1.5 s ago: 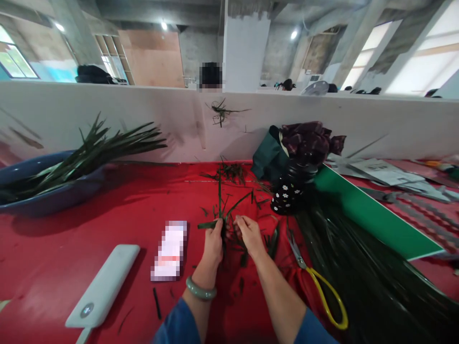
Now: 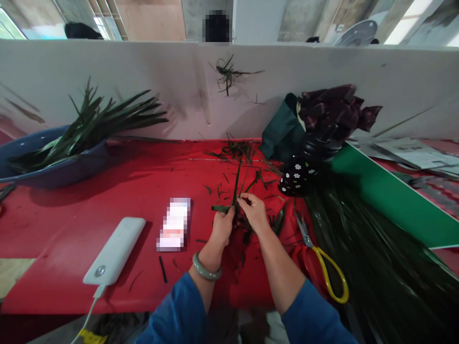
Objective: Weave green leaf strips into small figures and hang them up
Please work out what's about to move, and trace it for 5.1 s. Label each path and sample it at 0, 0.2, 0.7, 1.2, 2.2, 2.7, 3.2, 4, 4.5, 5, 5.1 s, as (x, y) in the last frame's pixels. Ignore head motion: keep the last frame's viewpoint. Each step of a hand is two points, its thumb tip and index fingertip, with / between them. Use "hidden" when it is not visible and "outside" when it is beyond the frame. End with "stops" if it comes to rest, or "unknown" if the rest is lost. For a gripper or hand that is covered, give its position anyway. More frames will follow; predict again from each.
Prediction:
partly woven green leaf figure: (234, 207) (230, 210) (229, 216) (232, 214) (232, 213) (232, 213) (233, 211) (235, 214) (237, 216) (228, 212) (228, 212)
left hand: (235, 206)/(239, 213) (231, 209)/(235, 216) (227, 214)/(234, 222) (234, 215)/(237, 222) (236, 216)/(236, 223) (231, 212)/(235, 224) (233, 213)/(236, 224) (234, 214)/(238, 226) (236, 216)/(239, 227) (230, 211)/(232, 222) (229, 211)/(231, 222)
right hand: (240, 199)/(237, 197) (235, 206)/(230, 205) (234, 212)/(226, 211) (235, 210)/(229, 209) (231, 209)/(231, 209) (236, 211)/(230, 211) (240, 210)/(233, 203) (243, 203)/(240, 201) (244, 201)/(244, 197) (235, 205)/(235, 204) (235, 205)/(235, 206)

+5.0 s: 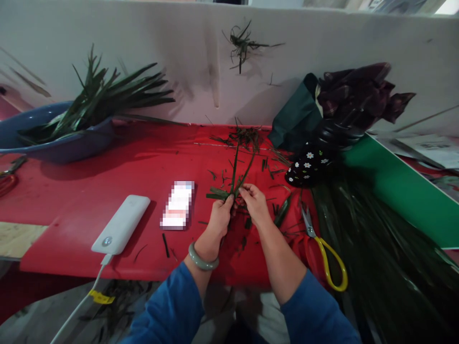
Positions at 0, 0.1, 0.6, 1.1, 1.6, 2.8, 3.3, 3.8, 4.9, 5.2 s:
partly woven green leaf figure: (233, 196) (233, 196) (239, 199) (238, 200) (224, 194) (220, 192) (211, 190) (214, 190) (236, 196) (239, 198)
left hand: (234, 195)/(236, 206) (234, 195)/(235, 206) (234, 203)/(238, 199) (237, 205)/(240, 191) (226, 193)/(229, 196) (223, 193)/(223, 195) (215, 190)/(214, 194) (216, 192)/(218, 193) (235, 201)/(241, 196) (237, 202)/(241, 195)
right hand: (240, 189)/(240, 189) (240, 190)/(240, 191) (239, 193)/(241, 200) (239, 198)/(242, 204) (237, 189)/(230, 193) (238, 194)/(234, 194) (230, 203)/(231, 208) (229, 200)/(229, 206) (240, 191)/(240, 191) (265, 185)/(265, 187)

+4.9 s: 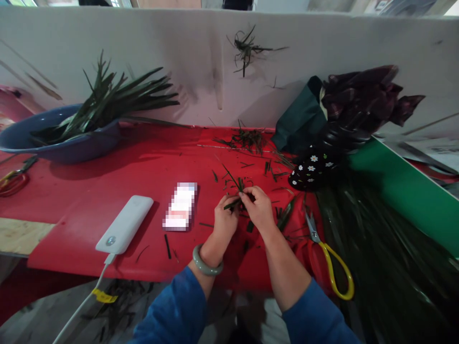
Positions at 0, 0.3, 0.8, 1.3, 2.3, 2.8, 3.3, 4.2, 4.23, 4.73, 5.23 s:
left hand: (238, 204)/(243, 199) (239, 204)/(244, 197) (237, 198)/(239, 194) (236, 196)/(238, 200) (237, 198)/(235, 198) (234, 197)/(235, 196) (236, 198)/(236, 199) (240, 201)/(241, 199) (241, 201)/(241, 199) (239, 200)/(240, 200) (237, 199)/(234, 195)
right hand: (243, 193)/(242, 194) (268, 188)/(268, 190) (246, 193)/(245, 190) (252, 189)/(245, 192) (249, 192)/(246, 191) (241, 195)/(241, 197) (244, 192)/(243, 196) (245, 193)/(246, 196) (245, 192)/(246, 196) (246, 191)/(247, 196) (252, 194)/(251, 189)

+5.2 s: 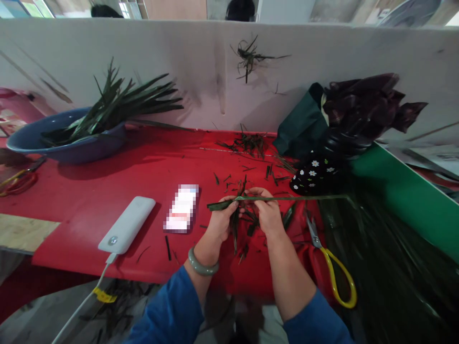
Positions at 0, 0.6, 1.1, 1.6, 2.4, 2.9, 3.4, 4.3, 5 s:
partly woven green leaf figure: (237, 202) (228, 202) (217, 202) (217, 201) (233, 204) (232, 205) (233, 205) (226, 199) (230, 201)
left hand: (238, 202)/(235, 198) (228, 199)/(229, 199) (216, 192)/(218, 196) (217, 193)/(223, 198) (231, 200)/(233, 203) (231, 200)/(233, 204) (232, 200)/(231, 200) (224, 198)/(226, 196) (232, 203)/(235, 200)
right hand: (252, 197)/(251, 192) (244, 199)/(240, 198) (248, 195)/(243, 195) (231, 203)/(228, 201) (239, 204)/(232, 199) (241, 205)/(233, 200) (241, 207)/(233, 204) (233, 208)/(229, 194) (237, 204)/(230, 197)

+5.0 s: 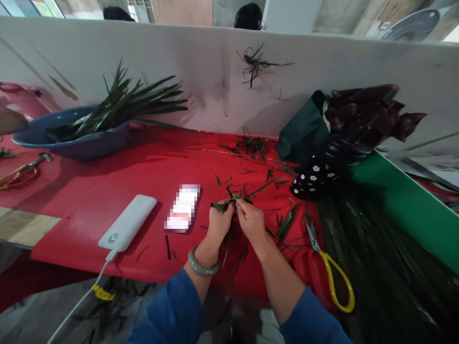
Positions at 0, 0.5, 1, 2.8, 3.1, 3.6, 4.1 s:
partly woven green leaf figure: (232, 203) (237, 202) (233, 204) (229, 204) (240, 206) (235, 205) (225, 205)
left hand: (233, 204)/(236, 202) (236, 205)/(239, 202) (232, 204)/(235, 200) (228, 199)/(229, 199) (240, 207)/(242, 203) (234, 201)/(234, 202) (224, 198)/(221, 193)
right hand: (238, 206)/(232, 198) (239, 203)/(235, 201) (236, 207)/(234, 209) (239, 201)/(238, 202) (244, 199)/(245, 204) (243, 198)/(242, 201) (230, 214)/(232, 218)

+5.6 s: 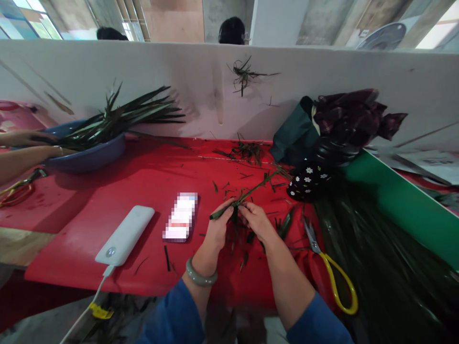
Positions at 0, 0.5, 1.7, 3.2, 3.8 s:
partly woven green leaf figure: (235, 206) (241, 209) (242, 213) (237, 215) (237, 216)
left hand: (232, 209)/(233, 200) (216, 201)/(227, 202) (239, 218)/(245, 216) (237, 207)/(237, 210) (235, 208)/(236, 214)
right hand: (239, 206)/(239, 212) (246, 205)/(245, 211) (243, 215)/(242, 220) (243, 218)/(243, 222) (246, 215)/(245, 219)

